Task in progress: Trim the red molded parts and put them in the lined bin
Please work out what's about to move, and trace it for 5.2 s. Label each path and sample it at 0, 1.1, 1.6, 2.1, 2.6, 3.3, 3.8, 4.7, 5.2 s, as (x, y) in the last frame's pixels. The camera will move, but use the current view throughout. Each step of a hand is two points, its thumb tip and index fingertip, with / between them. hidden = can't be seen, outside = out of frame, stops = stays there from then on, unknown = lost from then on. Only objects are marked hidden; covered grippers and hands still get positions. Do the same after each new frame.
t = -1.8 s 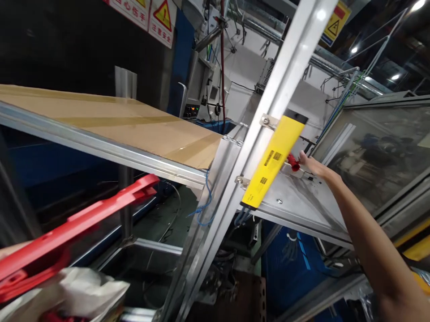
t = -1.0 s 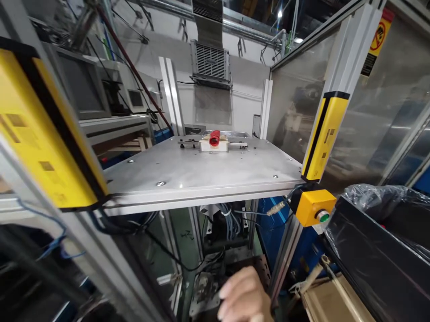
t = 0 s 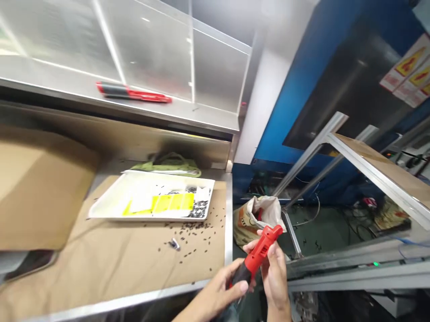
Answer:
red molded housing with black grip: (257, 257) (196, 291) (110, 310) (44, 315) (72, 294) (78, 286) (85, 269) (97, 257) (100, 259)
left hand: (249, 284)/(258, 273) (189, 301)/(203, 294) (127, 308)/(138, 281) (53, 315)/(100, 271) (75, 302)/(116, 264) (98, 283)/(116, 265) (98, 268)/(128, 246) (99, 258)/(133, 237) (98, 263)/(125, 248)

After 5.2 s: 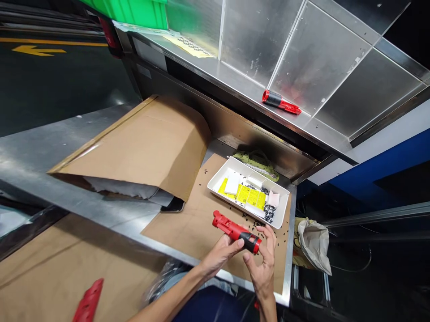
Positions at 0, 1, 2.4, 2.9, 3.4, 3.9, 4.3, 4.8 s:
red molded housing with black grip: (236, 233) (238, 198) (250, 270) (251, 271) (253, 272) (253, 274) stops
metal nail clippers: hidden hidden (261, 311) (258, 312) (258, 312) (282, 321) (260, 312) outside
left hand: (242, 240)/(245, 229) (239, 216)/(241, 195) (249, 262)/(259, 242) (253, 269)/(260, 240) (255, 272)/(262, 241) (254, 267)/(264, 244) (255, 269)/(264, 243) (256, 272)/(264, 246)
right hand: (243, 252)/(245, 241) (245, 239)/(245, 238) outside outside outside outside outside outside

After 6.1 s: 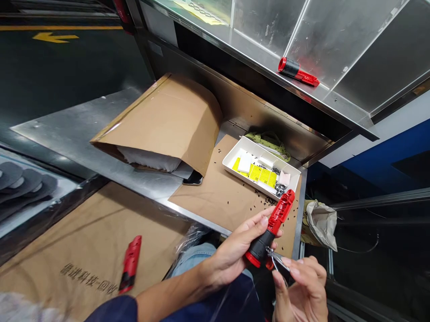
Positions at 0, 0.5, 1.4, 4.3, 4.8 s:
red molded housing with black grip: (271, 228) (273, 230) (274, 234) hidden (258, 216)
metal nail clippers: (278, 262) (278, 263) (281, 266) hidden (257, 212)
right hand: (277, 268)/(287, 277) (274, 270)/(285, 280) (280, 274)/(291, 286) unknown

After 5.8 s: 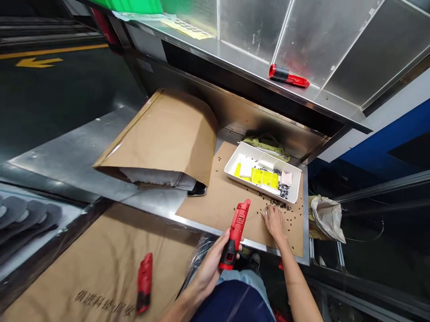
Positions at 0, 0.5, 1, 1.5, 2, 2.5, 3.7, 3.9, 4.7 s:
red molded housing with black grip: (235, 234) (227, 223) (214, 218) (242, 205) (254, 211) (253, 207) (257, 208) stops
white wiping pad: hidden hidden hidden (289, 182) (274, 186) (259, 208) (278, 188) (276, 189) (264, 202)
left hand: (234, 233)/(239, 230) (226, 225)/(227, 218) (214, 223)/(216, 217) (237, 204)/(246, 209) (253, 204)/(268, 213) (252, 204)/(255, 220) (252, 202)/(259, 215) stops
right hand: (265, 213)/(266, 210) (281, 181)/(281, 181) (264, 185)/(267, 187) (288, 176)/(286, 173) (273, 196)/(275, 178) (270, 210)/(263, 194) (278, 206)/(269, 192) (276, 207)/(267, 192) (272, 209)/(260, 195)

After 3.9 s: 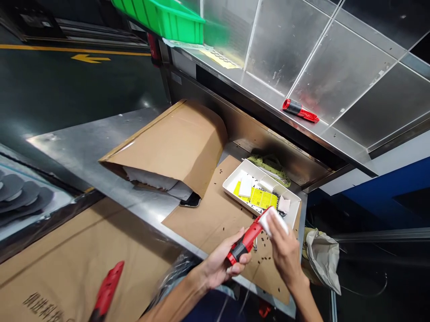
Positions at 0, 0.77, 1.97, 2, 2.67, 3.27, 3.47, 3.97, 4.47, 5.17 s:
white wiping pad: (273, 222) (257, 235) (282, 221) (284, 218) (282, 214) (280, 218) (275, 222) (271, 227) (263, 230) (268, 231)
left hand: (246, 227)/(249, 247) (244, 226)/(247, 248) (239, 225)/(253, 229) (239, 224)/(254, 229) (246, 228)/(232, 257) (257, 254)/(254, 225) (251, 252)/(249, 226) (250, 254)/(250, 249) (246, 250)/(244, 232) (245, 252)/(249, 235)
right hand: (269, 242)/(263, 224) (264, 244)/(254, 226) (277, 241)/(272, 223) (276, 241)/(271, 224) (282, 226)/(279, 209) (277, 234)/(274, 216) (271, 239)/(265, 222) (269, 242)/(263, 226) (264, 244)/(257, 225) (271, 241)/(265, 222)

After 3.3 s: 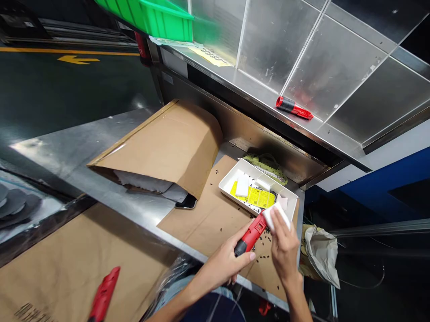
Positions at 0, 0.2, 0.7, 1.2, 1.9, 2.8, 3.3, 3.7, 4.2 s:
red molded housing with black grip: (251, 235) (249, 235) (246, 239) (246, 237) (242, 243) (239, 241) stops
white wiping pad: (276, 216) (272, 220) (267, 226) (259, 229) (264, 230) (270, 223) (267, 225) (265, 227) (266, 221)
left hand: (254, 253)/(251, 224) (248, 251)/(246, 225) (247, 253)/(248, 248) (243, 249)/(241, 231) (242, 251)/(247, 234) (244, 255)/(245, 236) (245, 256)/(246, 237) (241, 250)/(245, 237) (240, 252)/(242, 238)
right hand: (273, 232)/(269, 214) (268, 238)/(261, 220) (266, 241)/(259, 225) (261, 242)/(253, 224) (268, 239)/(261, 220) (270, 236)/(264, 219) (267, 238)/(260, 221) (263, 243)/(254, 225) (260, 238)/(252, 222)

